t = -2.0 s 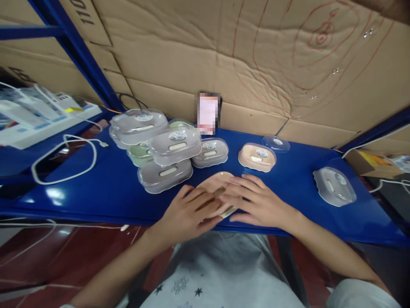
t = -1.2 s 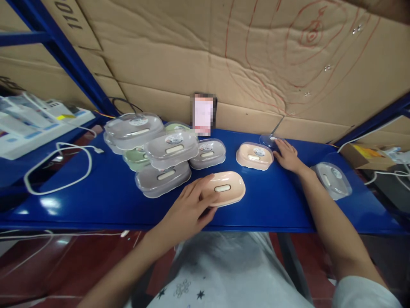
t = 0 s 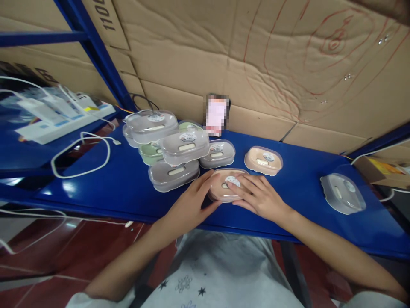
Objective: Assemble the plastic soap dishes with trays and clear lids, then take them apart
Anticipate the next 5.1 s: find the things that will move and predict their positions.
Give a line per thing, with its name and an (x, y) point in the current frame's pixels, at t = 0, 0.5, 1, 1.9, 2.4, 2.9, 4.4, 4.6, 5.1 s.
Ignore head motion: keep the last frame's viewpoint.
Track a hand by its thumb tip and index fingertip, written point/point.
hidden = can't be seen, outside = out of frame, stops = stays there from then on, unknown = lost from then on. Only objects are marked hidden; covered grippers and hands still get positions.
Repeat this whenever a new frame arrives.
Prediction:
peach slotted soap dish: (229, 186) (254, 144) (254, 140) (254, 140) (254, 140) (254, 140) (255, 139) (257, 142) (261, 146)
clear plastic lid: (231, 181) (256, 139) (255, 135) (255, 135) (255, 135) (255, 135) (254, 134) (256, 137) (253, 147)
peach slotted soap dish: (263, 160) (263, 160) (263, 160) (263, 160) (263, 160) (270, 163) (259, 163) (256, 165) (251, 166)
grey slotted soap dish: (342, 192) (342, 192) (342, 192) (250, 199) (304, 167) (297, 164) hidden (340, 177) (340, 177)
clear plastic lid: (344, 189) (344, 189) (344, 189) (251, 196) (305, 163) (296, 150) (311, 152) stops
left hand: (217, 200)/(219, 175) (217, 199)/(220, 174) (218, 202)/(224, 188) (222, 218)/(232, 194) (232, 218)/(241, 205) (264, 171)/(269, 160) (257, 191)/(261, 188) (258, 194)/(257, 191) (256, 198)/(257, 192)
right hand: (235, 202)/(227, 183) (260, 161)/(259, 143) (290, 153)/(292, 143) (255, 219)/(245, 195) (305, 173)/(300, 159) (291, 162)/(286, 154) (265, 147)/(260, 134) (264, 144)/(261, 134) (263, 156)/(255, 148)

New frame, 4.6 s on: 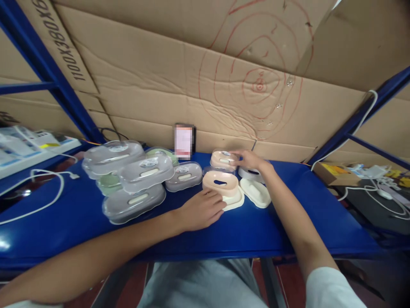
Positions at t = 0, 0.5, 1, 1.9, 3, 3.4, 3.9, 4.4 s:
cream soap tray: hidden hidden (220, 168) (220, 168) (220, 168) (224, 166) (214, 177) (210, 179)
clear plastic lid: (224, 157) (222, 165) hidden hidden hidden hidden hidden hidden
peach slotted soap dish: (220, 182) (217, 184) (217, 182) (223, 195) stops
grey slotted soap dish: (147, 172) (147, 172) (147, 172) (194, 170) (240, 157) stops
clear plastic lid: (148, 163) (148, 163) (148, 163) (197, 165) (220, 168) (209, 159) (206, 156) (206, 156)
clear plastic lid: (184, 170) (184, 170) (184, 170) (184, 170) (184, 170) (187, 168) (190, 164) (183, 147)
left hand: (224, 211)/(224, 209) (224, 216)/(225, 210) (222, 211)/(223, 202) (203, 180)/(202, 152) (225, 180)/(222, 158) (207, 169)/(208, 155) (193, 173)/(190, 161) (185, 155)/(181, 144)
right hand: (232, 162)/(228, 153) (232, 173)/(224, 166) (237, 162)/(230, 158) (227, 175)/(218, 166) (245, 163)/(240, 160) (232, 173)/(226, 164) (213, 193)/(210, 178) (188, 186)/(181, 180)

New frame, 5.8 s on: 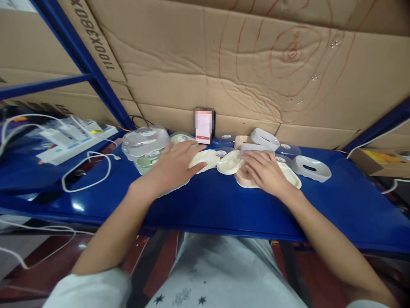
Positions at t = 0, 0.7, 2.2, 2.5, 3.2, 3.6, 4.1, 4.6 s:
grey slotted soap dish: (168, 181) (208, 190) (274, 151) (278, 151) stops
clear plastic lid: (168, 175) (196, 176) hidden hidden hidden hidden hidden hidden
grey slotted soap dish: (145, 142) (145, 142) (145, 142) (144, 147) (211, 169) (231, 156) (226, 147) (217, 141)
clear plastic lid: (147, 135) (147, 135) (147, 135) (147, 142) (212, 165) (233, 151) (253, 133) hidden
green slotted soap dish: (149, 161) (149, 161) (170, 165) (162, 173) stops
clear plastic lid: (151, 156) (151, 156) (167, 161) (163, 168) stops
left hand: (203, 164)/(205, 148) (198, 178)/(201, 167) (187, 155)/(186, 149) (167, 146)/(152, 129) (221, 154)/(218, 145) (224, 168)/(225, 137) (223, 150)/(216, 132) (216, 143)/(210, 128)
right hand: (248, 165)/(240, 157) (211, 210)/(203, 195) (247, 167)/(243, 154) (218, 219)/(208, 200) (225, 195)/(217, 180) (239, 173)/(240, 151) (251, 133)/(248, 126) (224, 153)/(216, 145)

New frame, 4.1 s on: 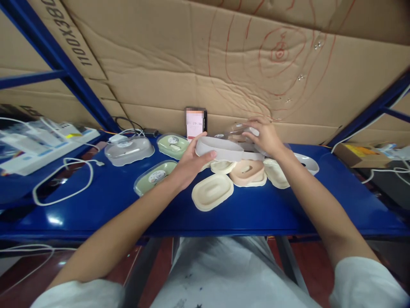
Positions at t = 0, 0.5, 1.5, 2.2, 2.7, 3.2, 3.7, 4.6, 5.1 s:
grey slotted soap dish: (219, 148) (210, 143) (244, 139) stops
cream soap tray: hidden (212, 154) (211, 137) (238, 125) (227, 125) stops
green slotted soap dish: (154, 179) (154, 179) (154, 179) (164, 179) (202, 155) (225, 158) (225, 156) (209, 141) (268, 131)
clear plastic lid: (156, 175) (156, 175) (156, 175) (164, 175) (200, 147) (230, 137) (274, 138) (280, 146) hidden
cream soap tray: hidden hidden hidden hidden hidden hidden (233, 168) (208, 190) (294, 139)
left hand: (216, 151)/(208, 134) (208, 145)/(202, 129) (209, 146)/(198, 126) (168, 187)/(162, 172) (199, 159)/(190, 143) (225, 169)/(219, 140) (224, 170)/(229, 164) (206, 151)/(209, 146) (260, 127)/(261, 129)
right hand: (243, 133)/(240, 126) (218, 154)/(209, 146) (225, 148)/(217, 142) (250, 126)/(244, 121) (220, 154)/(208, 134) (244, 135)/(233, 128) (270, 135)/(267, 132) (216, 192)/(212, 187) (299, 142)/(298, 143)

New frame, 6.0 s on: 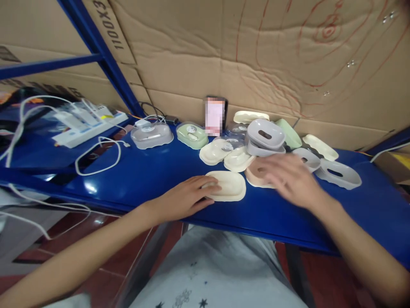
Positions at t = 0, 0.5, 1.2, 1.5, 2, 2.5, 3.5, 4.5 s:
green slotted soap dish: (192, 135) (193, 143) (196, 139) (213, 147) (238, 161) (233, 150) (300, 134) hidden
clear plastic lid: (192, 130) (191, 137) (195, 132) (213, 141) (254, 139) (268, 118) hidden hidden
cream soap tray: hidden hidden hidden hidden (241, 175) (236, 163) (227, 160) (315, 130)
left hand: (211, 202)/(222, 193) (193, 151)/(194, 134) (199, 148)/(195, 128) (213, 167)/(218, 136) (235, 180)/(239, 140) (232, 166)/(234, 154) (232, 173)/(236, 151) (226, 216)/(235, 199)
right hand: (267, 178)/(255, 169) (227, 211)/(219, 197) (227, 200)/(222, 181) (233, 193)/(235, 168) (270, 156)/(268, 134) (274, 126)/(269, 111) (309, 134)/(306, 134) (323, 128)/(331, 115)

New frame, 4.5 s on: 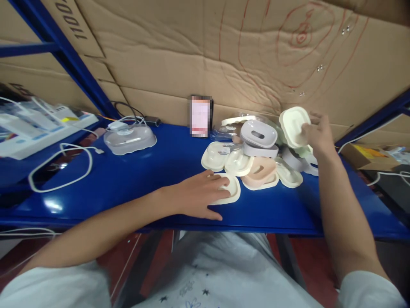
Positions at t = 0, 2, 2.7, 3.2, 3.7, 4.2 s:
cream soap tray: (222, 188) (279, 134) stops
cream soap tray: (295, 126) (287, 152) stops
grey slotted soap dish: (130, 139) hidden (200, 181) (213, 182) (204, 189) (202, 192)
clear plastic lid: (128, 133) hidden (199, 169) (192, 152) (194, 147) (201, 141)
right hand: (302, 124)/(308, 112) (284, 133)/(283, 129) (221, 179)/(203, 178) (222, 187)/(211, 186) (209, 203)/(205, 194) (205, 204)/(210, 201)

